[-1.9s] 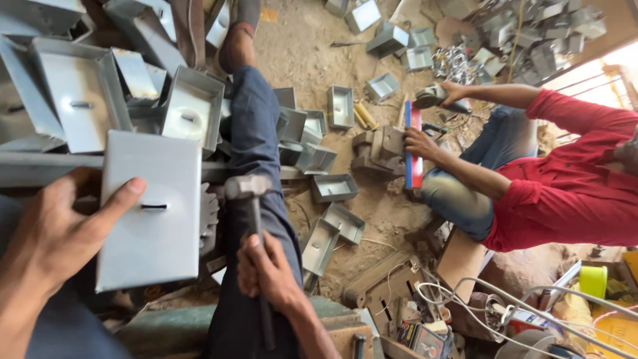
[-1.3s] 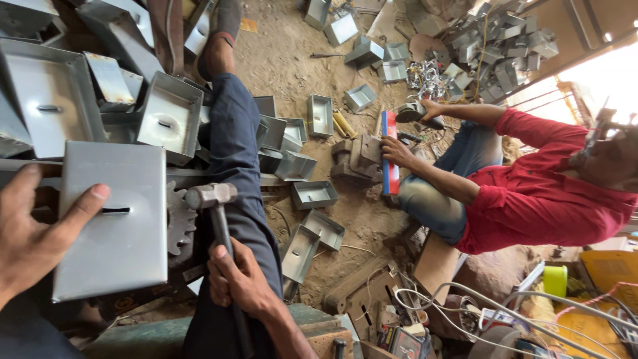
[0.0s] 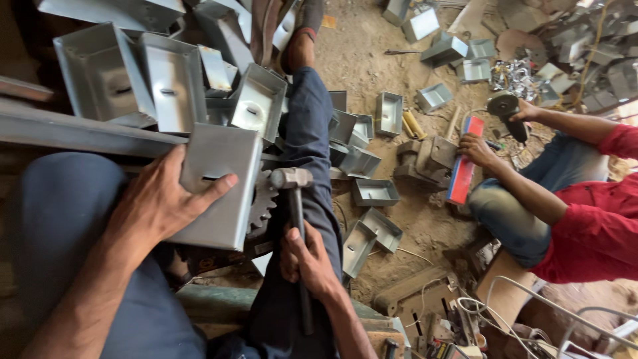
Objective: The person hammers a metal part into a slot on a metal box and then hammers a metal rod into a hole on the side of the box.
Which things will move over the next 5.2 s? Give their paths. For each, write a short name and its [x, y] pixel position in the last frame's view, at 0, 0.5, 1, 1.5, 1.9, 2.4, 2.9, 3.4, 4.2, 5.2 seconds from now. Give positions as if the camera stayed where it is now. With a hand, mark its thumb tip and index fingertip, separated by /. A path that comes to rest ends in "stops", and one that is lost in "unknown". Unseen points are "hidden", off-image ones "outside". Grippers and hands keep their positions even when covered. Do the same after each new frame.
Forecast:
slotted silver metal box: [216, 184] [224, 186] [233, 188] [234, 189] [232, 186] [227, 184] stops
left hand: [230, 185]/[190, 161] [235, 193]/[199, 155] [245, 193]/[204, 147] [239, 196]/[218, 145] [229, 184]/[212, 154] [224, 175]/[193, 139] [227, 185]/[188, 149] [226, 185]/[199, 156] [230, 187]/[212, 159] [232, 189]/[212, 163]
right hand: [293, 230]/[288, 240] [295, 229]/[289, 241] [312, 220]/[291, 239] [311, 222]/[295, 237] [305, 220]/[291, 234] [302, 220]/[289, 236] [298, 220]/[288, 237] [301, 218]/[288, 234] stops

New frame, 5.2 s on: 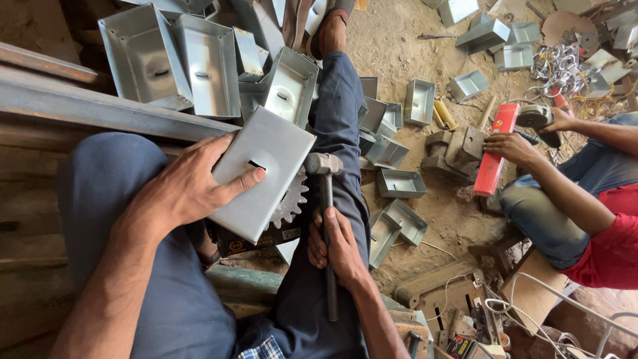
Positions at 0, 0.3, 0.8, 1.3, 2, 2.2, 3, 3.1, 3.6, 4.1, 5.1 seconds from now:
slotted silver metal box: [259, 172] [259, 172] [259, 171] [268, 184] [278, 180] [274, 178] [272, 179] [275, 181] [271, 187] stops
hammer with dark handle: [328, 220] [328, 220] [328, 221] [345, 220] [386, 213] [393, 191] [375, 182] [381, 175] [320, 196] [325, 195] [314, 209]
left hand: [265, 177]/[244, 150] [267, 183]/[245, 155] [267, 183]/[246, 153] [271, 196]/[250, 143] [293, 227]/[241, 161] [290, 228]/[231, 159] [290, 229]/[223, 162] [292, 230]/[225, 162] [291, 232]/[216, 160] [289, 229]/[220, 159] [284, 229]/[227, 159]
right hand: [331, 208]/[316, 224] [332, 208]/[316, 224] [333, 208]/[316, 224] [354, 210]/[334, 225] [378, 230]/[390, 194] [382, 217]/[396, 167] [368, 212]/[372, 158] [367, 206]/[375, 154] [332, 213]/[333, 163] [331, 221]/[326, 175] [310, 221]/[321, 187]

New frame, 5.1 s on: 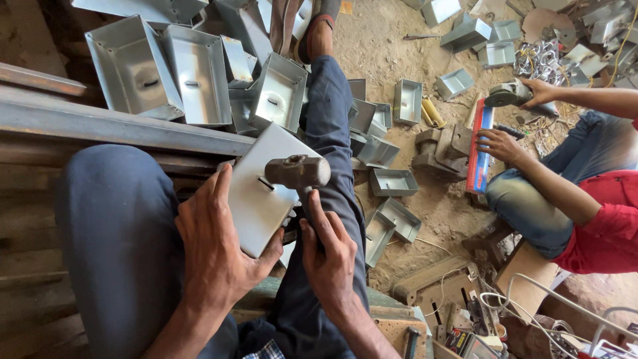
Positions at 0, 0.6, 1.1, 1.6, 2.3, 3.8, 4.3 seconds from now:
left hand: [281, 231]/[222, 165] [281, 229]/[220, 165] [281, 230]/[221, 166] [281, 232]/[223, 167] [280, 232]/[228, 167] [280, 228]/[231, 168] [264, 171]/[243, 129]
right hand: [306, 222]/[316, 189] [306, 221]/[316, 188] [307, 221]/[317, 188] [306, 222]/[317, 189] [313, 222]/[322, 186] [318, 227]/[323, 185] [311, 223]/[323, 187]

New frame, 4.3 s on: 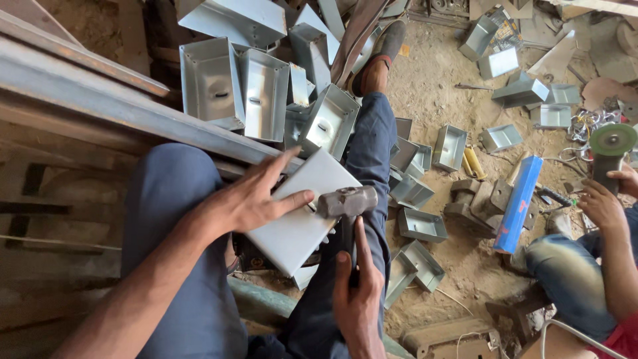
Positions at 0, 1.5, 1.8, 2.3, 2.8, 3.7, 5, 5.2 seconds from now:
hammer with dark handle: [349, 236] [350, 237] [347, 236] [350, 236] [350, 237] [349, 236] [369, 199] [378, 195]
left hand: [312, 195]/[298, 151] [304, 193]/[287, 168] [303, 194]/[288, 165] [302, 193]/[285, 166] [303, 194]/[288, 167] [302, 193]/[291, 166] [302, 234]/[299, 148] [303, 231]/[295, 147]
right hand: [344, 251]/[361, 219] [344, 251]/[363, 219] [343, 253]/[362, 220] [346, 253]/[364, 220] [345, 254]/[364, 220] [344, 252]/[363, 219] [370, 226]/[366, 182] [382, 225]/[373, 183]

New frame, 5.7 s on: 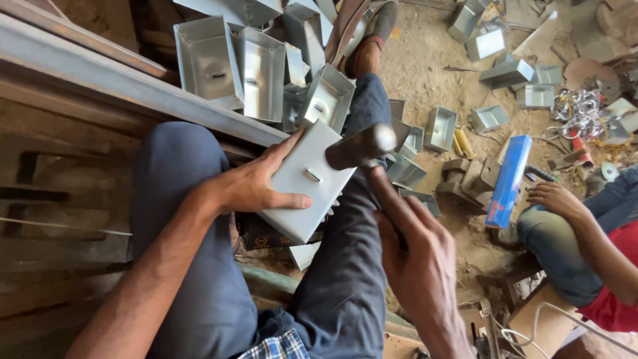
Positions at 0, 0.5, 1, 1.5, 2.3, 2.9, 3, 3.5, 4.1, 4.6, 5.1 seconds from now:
slotted silver metal box: [309, 179] [308, 178] [304, 176] [306, 172] [291, 185] [302, 185] [307, 184] [308, 194] [317, 193] stops
hammer with dark handle: [382, 189] [396, 190] [367, 194] [392, 149] [354, 255] [348, 249] [350, 251] [357, 249] [373, 246] [370, 241] [370, 242]
left hand: [309, 206]/[298, 126] [309, 204]/[296, 125] [308, 203]/[297, 120] [306, 201]/[290, 121] [298, 133]/[296, 121] [300, 191]/[306, 157] [302, 194]/[307, 155] [288, 230]/[299, 157] [300, 216]/[296, 155] [300, 189]/[289, 157] [301, 186]/[294, 158]
right hand: [382, 217]/[382, 171] [391, 218]/[394, 175] [369, 222]/[363, 179] [392, 184]/[394, 137] [365, 236]/[346, 229] [354, 231]/[337, 235] [355, 232]/[340, 237] [363, 230]/[348, 232] [386, 228]/[374, 234] [380, 223]/[376, 248] [380, 222]/[376, 246]

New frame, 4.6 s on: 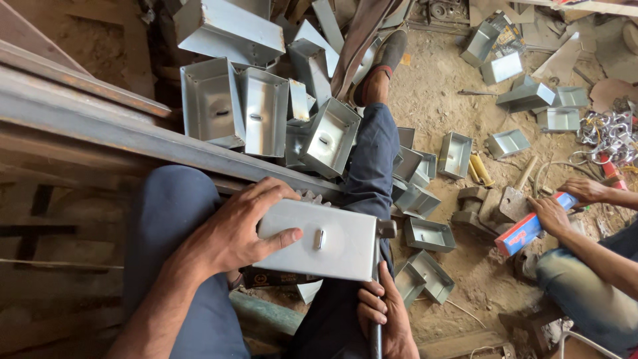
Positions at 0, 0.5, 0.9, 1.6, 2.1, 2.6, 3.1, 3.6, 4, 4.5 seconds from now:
left hand: [301, 238]/[293, 202] [303, 235]/[297, 202] [302, 235]/[298, 202] [303, 235]/[298, 201] [303, 234]/[298, 200] [303, 234]/[299, 200] [304, 234]/[299, 201] [304, 234]/[299, 200] [303, 234]/[298, 200] [301, 258]/[312, 224]
right hand: [388, 264]/[383, 292] [388, 264]/[383, 290] [386, 264]/[377, 285] [387, 264]/[382, 290] [388, 263]/[383, 290] [389, 264]/[383, 289] [390, 263]/[383, 288] [389, 264]/[383, 290] [390, 264]/[382, 288] [390, 264]/[373, 277]

